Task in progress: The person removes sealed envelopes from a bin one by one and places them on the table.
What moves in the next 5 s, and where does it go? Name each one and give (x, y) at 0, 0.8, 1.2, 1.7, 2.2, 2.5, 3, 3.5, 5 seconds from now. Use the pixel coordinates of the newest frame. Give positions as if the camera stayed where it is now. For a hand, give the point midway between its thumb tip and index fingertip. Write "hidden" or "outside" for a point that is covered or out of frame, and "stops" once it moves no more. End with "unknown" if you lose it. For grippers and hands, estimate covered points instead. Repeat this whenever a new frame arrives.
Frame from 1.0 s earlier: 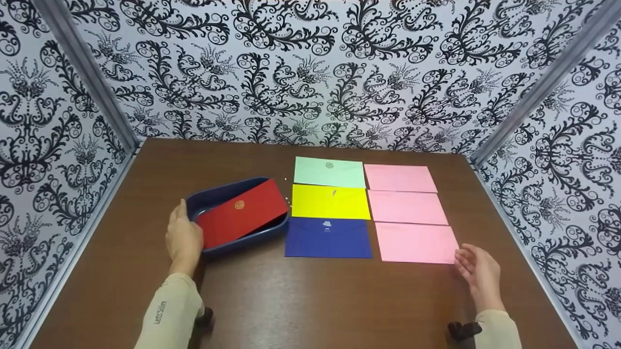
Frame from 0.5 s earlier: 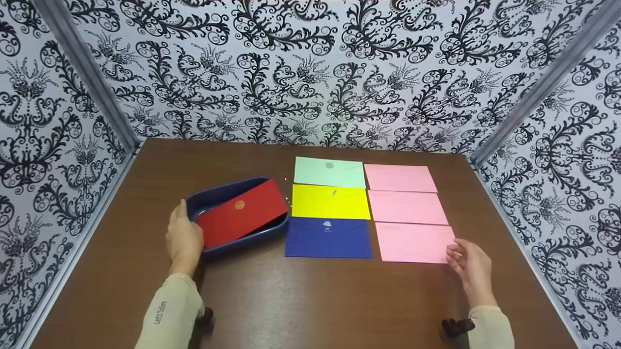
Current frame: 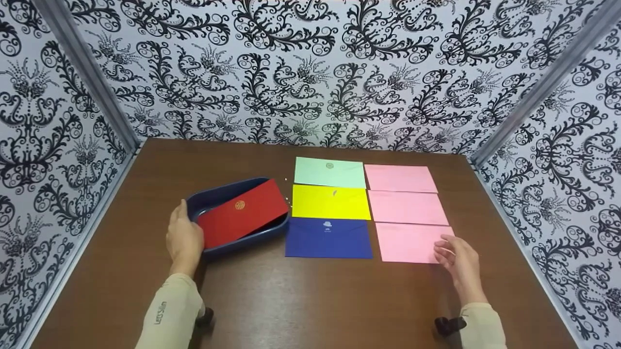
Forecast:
right hand: (446, 238) (423, 229) (406, 225) (381, 220) (350, 213) (333, 210) (312, 209) (293, 204) (288, 206)

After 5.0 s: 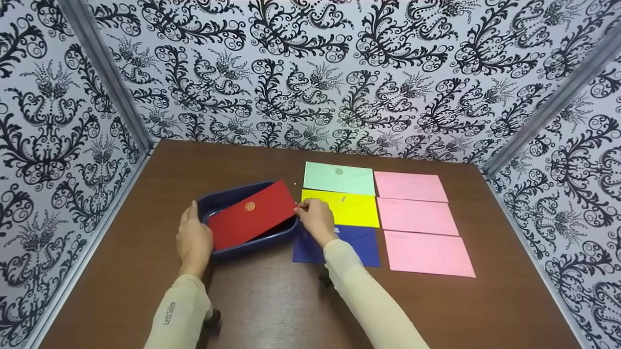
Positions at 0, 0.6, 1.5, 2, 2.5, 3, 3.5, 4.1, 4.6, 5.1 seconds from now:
red envelope with gold seal: (252, 215) (253, 214) (273, 200) (277, 182) (276, 164) (276, 162) (271, 168) (264, 172) stops
dark blue plastic bin: (247, 222) (248, 221) (248, 222) (248, 222) (247, 221) (248, 220) (249, 220) (239, 226) (231, 232) (231, 233)
left hand: (197, 214) (197, 215) (197, 214) (197, 215) (198, 215) (197, 215) (198, 214) (188, 218) (179, 222) (179, 222)
right hand: (297, 211) (302, 210) (314, 195) (323, 185) (319, 173) (312, 172) (305, 175) (299, 181) (298, 181) (307, 180)

